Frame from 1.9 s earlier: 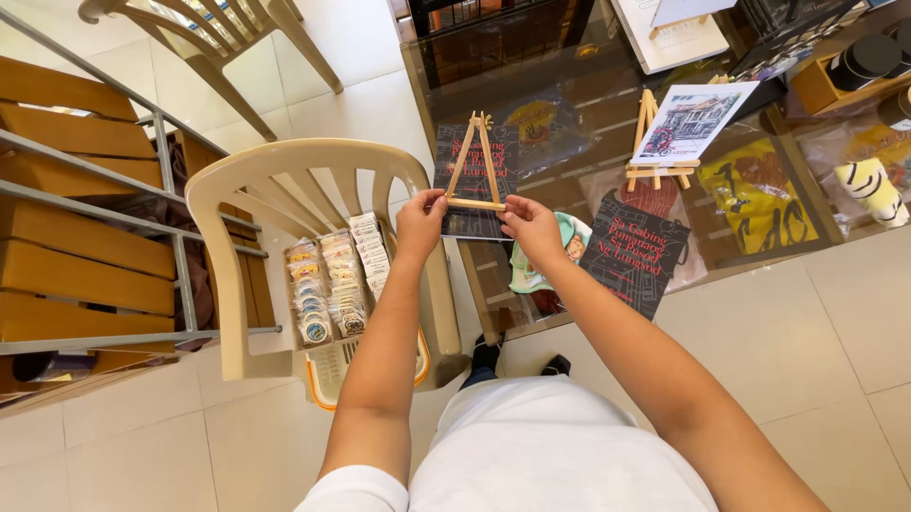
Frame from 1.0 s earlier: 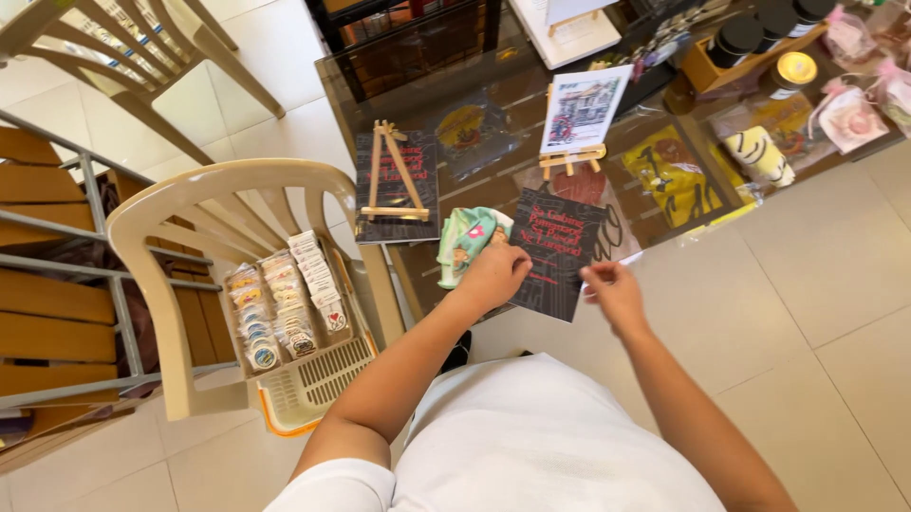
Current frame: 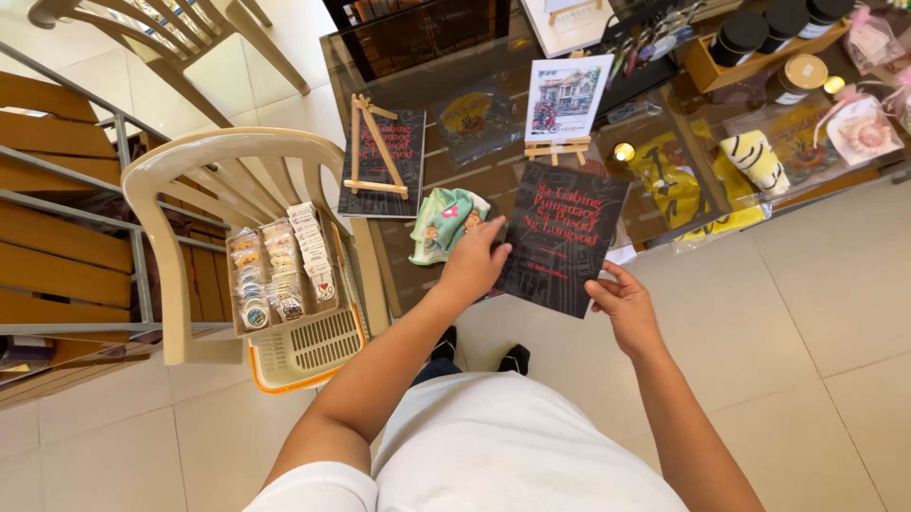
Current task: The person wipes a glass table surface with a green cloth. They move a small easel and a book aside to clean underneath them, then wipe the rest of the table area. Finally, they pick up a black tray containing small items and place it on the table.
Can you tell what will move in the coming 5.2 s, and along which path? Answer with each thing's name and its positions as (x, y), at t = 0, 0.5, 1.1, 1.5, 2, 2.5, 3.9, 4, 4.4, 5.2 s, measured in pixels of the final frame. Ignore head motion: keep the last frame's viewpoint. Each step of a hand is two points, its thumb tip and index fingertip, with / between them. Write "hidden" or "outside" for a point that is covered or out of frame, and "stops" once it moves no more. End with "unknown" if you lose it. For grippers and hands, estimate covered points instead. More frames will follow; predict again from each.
small wooden book easel: (372, 151) (372, 151) (372, 151) (372, 151) (372, 151) (370, 177) (379, 174) (381, 172) (389, 161) (404, 127)
black book with red title: (561, 238) (423, 115) (377, 109) (381, 115) (386, 111) (393, 113) (403, 111) (404, 108) (407, 96) (422, 60)
stack of black books: (383, 168) (383, 168) (383, 168) (383, 168) (383, 168) (383, 168) (379, 190) (380, 187) (389, 179) (403, 144)
left hand: (506, 249)/(503, 219) (358, 158)/(357, 148) (318, 139)/(319, 134) (321, 143)/(324, 138) (329, 146)/(329, 136) (345, 175)/(339, 155) (342, 200)/(342, 188) (344, 196)/(343, 186) (353, 186)/(350, 177) (376, 153)/(371, 147)
right hand: (586, 286)/(596, 263) (459, 179)/(471, 153) (413, 158)/(417, 139) (417, 160)/(422, 141) (410, 176)/(427, 139) (420, 182)/(422, 171) (418, 204)/(437, 186) (417, 204)/(435, 184) (428, 188)/(451, 171) (441, 159)/(457, 145)

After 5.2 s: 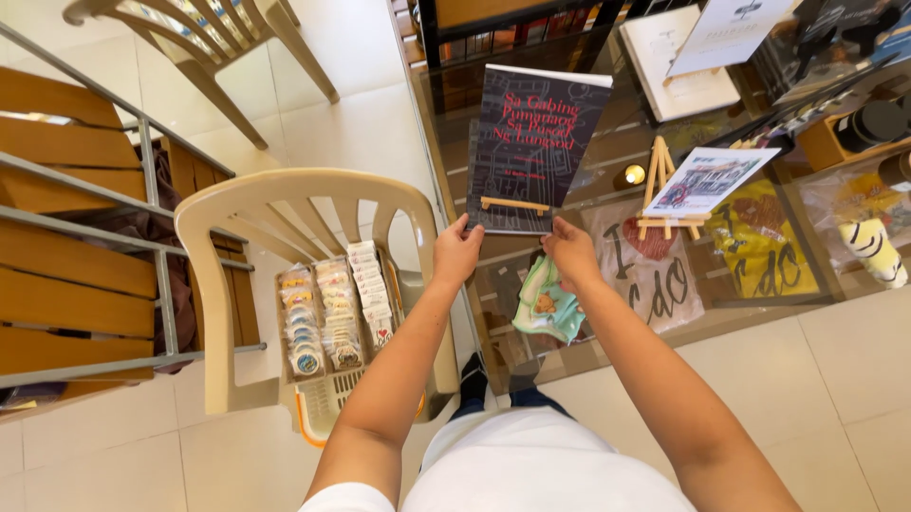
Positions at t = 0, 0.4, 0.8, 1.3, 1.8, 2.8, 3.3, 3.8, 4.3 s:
small wooden book easel: (515, 205) (536, 186) (558, 164) (581, 135) (593, 119) (602, 103) (604, 105) (594, 110) (548, 130)
black book with red title: (538, 137) (562, 115) (586, 90) (611, 57) (622, 39) (625, 28) (627, 28) (619, 29) (565, 51)
stack of black books: (510, 220) (530, 201) (549, 178) (571, 150) (582, 135) (591, 119) (592, 122) (584, 126) (543, 146)
left hand: (483, 230)/(468, 218) (503, 210)/(488, 199) (521, 191)/(508, 181) (545, 165)/(530, 156) (564, 157)/(548, 149) (569, 146)/(554, 132) (562, 143)/(548, 130) (550, 147)/(545, 136) (518, 168)/(506, 157)
right hand: (549, 238)/(559, 220) (569, 220)/(581, 204) (586, 197)/(604, 183) (593, 175)/(623, 164) (595, 158)/(625, 149) (599, 152)/(626, 138) (626, 138)/(650, 127) (619, 137)/(631, 125) (574, 157)/(588, 143)

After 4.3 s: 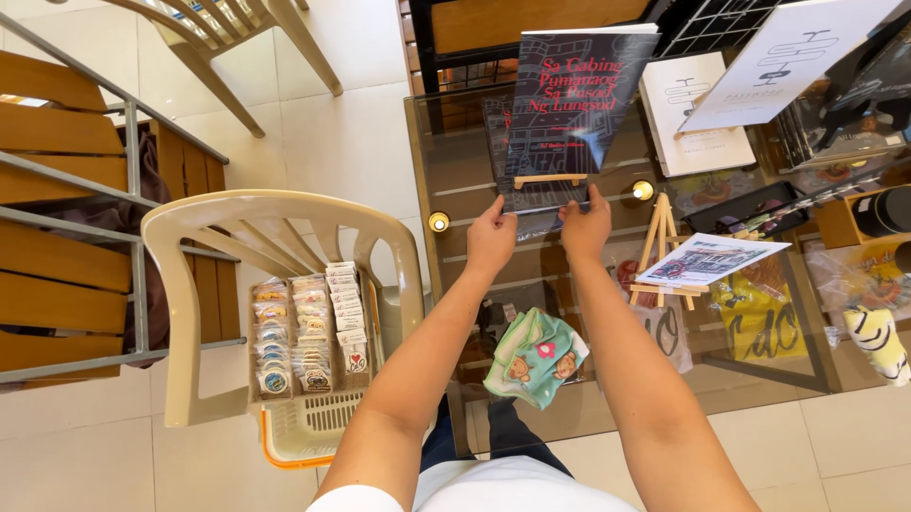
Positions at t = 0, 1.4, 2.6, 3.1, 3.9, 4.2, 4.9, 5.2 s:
small wooden book easel: (549, 179) (485, 170) stops
black book with red title: (574, 102) (485, 110) stops
stack of black books: (542, 196) (483, 187) stops
green printed cloth: (535, 357) (560, 347) (540, 356) (501, 276) (580, 314) (650, 340) (735, 337) (735, 337)
small easel with illustrated postcard: (699, 262) (699, 262) (699, 262) (699, 262) (699, 262) (699, 262) (703, 256) (682, 243)
left hand: (513, 216)/(503, 200) (554, 349)/(557, 347) (566, 405)/(565, 365) (520, 309)/(514, 274) (603, 360)/(600, 318) (677, 379)/(669, 342) (648, 295)/(647, 287) (632, 274)/(624, 251)
right hand: (576, 204)/(593, 189) (619, 325)/(628, 306) (576, 416)/(563, 383) (530, 314)/(514, 288) (613, 357)/(600, 333) (683, 379)/(669, 357) (725, 305)/(731, 274) (687, 278)/(694, 256)

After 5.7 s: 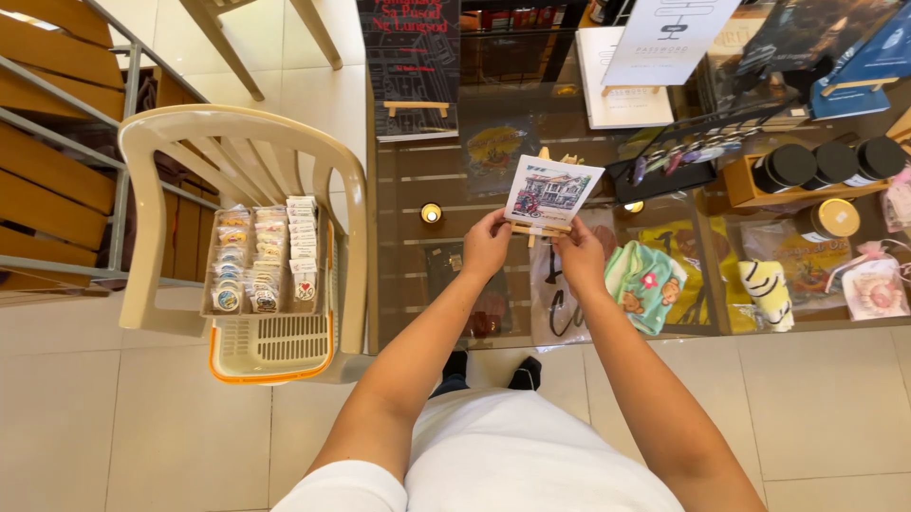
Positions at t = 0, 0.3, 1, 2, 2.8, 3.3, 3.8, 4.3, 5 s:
green printed cloth: (643, 286) (643, 286) (643, 286) (635, 273) (498, 213) (500, 136) (524, 132) (550, 196) (521, 197)
small easel with illustrated postcard: (549, 196) (463, 193) (407, 184) (395, 196) stops
left hand: (511, 228)/(510, 212) (435, 228)/(433, 213) (382, 219)/(378, 204) (643, 303)/(654, 279) (510, 234)/(504, 206) (508, 160)/(504, 131) (532, 157)/(535, 130) (558, 222)/(565, 195) (537, 228)/(531, 194)
right hand: (561, 236)/(573, 216) (488, 230)/(501, 209) (435, 223)/(453, 202) (646, 297)/(649, 277) (519, 226)/(517, 208) (520, 144)/(517, 134) (552, 147)/(544, 135) (578, 221)/(569, 206) (538, 213)/(537, 196)

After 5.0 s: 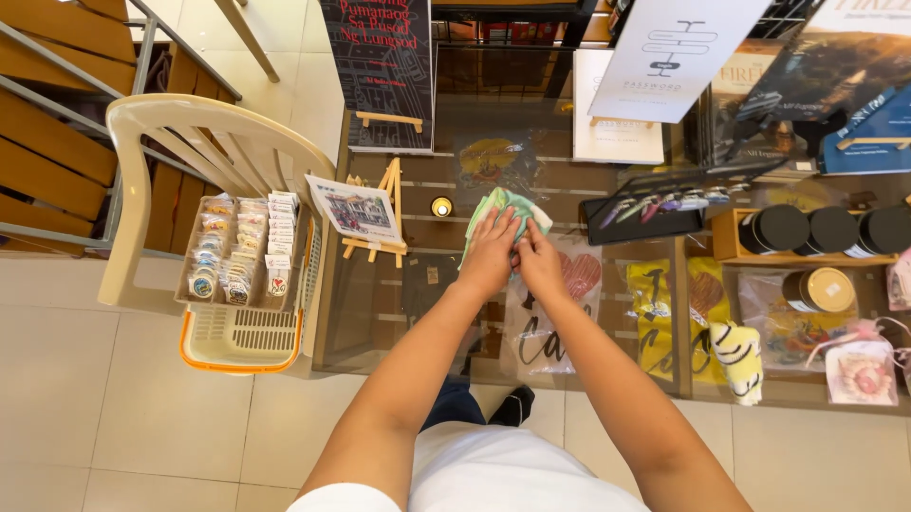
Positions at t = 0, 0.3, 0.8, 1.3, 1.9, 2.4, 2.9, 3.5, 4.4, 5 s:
green printed cloth: (507, 220) (515, 164) (518, 81) (530, 46) (497, 46) (544, 74) (548, 129) (550, 207) (654, 265) (649, 300)
left hand: (519, 256)/(517, 219) (526, 209)/(526, 168) (523, 118)/(529, 88) (532, 71)/(545, 52) (503, 77)/(511, 47) (553, 102)/(564, 82) (558, 158)/(569, 137) (557, 244)/(567, 210) (639, 306)/(668, 272) (623, 327)/(665, 308)
right hand: (522, 240)/(526, 220) (530, 185)/(535, 170) (532, 99)/(538, 89) (543, 67)/(549, 58) (511, 65)/(515, 52) (554, 103)/(565, 88) (560, 157)/(570, 142) (561, 234)/(570, 213) (664, 295)/(670, 278) (657, 330)/(665, 313)

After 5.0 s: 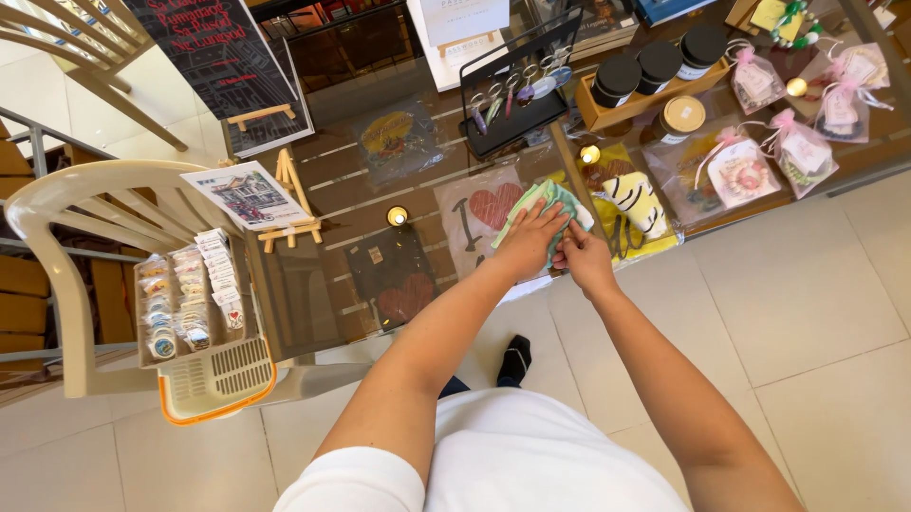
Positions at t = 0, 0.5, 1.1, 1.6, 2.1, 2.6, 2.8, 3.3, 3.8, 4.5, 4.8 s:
green printed cloth: (547, 215) (467, 256) (385, 287) (469, 245) (543, 176) (551, 165) (537, 174) (520, 183) (556, 158) (527, 245) (464, 245)
left hand: (537, 249)/(565, 216) (464, 285)/(485, 261) (385, 321)/(401, 289) (464, 282)/(487, 248) (538, 206)/(560, 179) (546, 189)/(570, 169) (531, 201)/(554, 178) (516, 211)/(541, 189) (549, 189)/(574, 163) (515, 276)/(546, 254) (454, 277)/(478, 252)
right hand: (567, 239)/(572, 222) (482, 292)/(493, 264) (408, 324)/(410, 292) (490, 279)/(496, 252) (564, 204)/(569, 187) (569, 194)/(575, 176) (552, 204)/(559, 185) (538, 213)/(545, 194) (568, 190)/(572, 171) (543, 281)/(552, 262) (479, 282)/(488, 260)

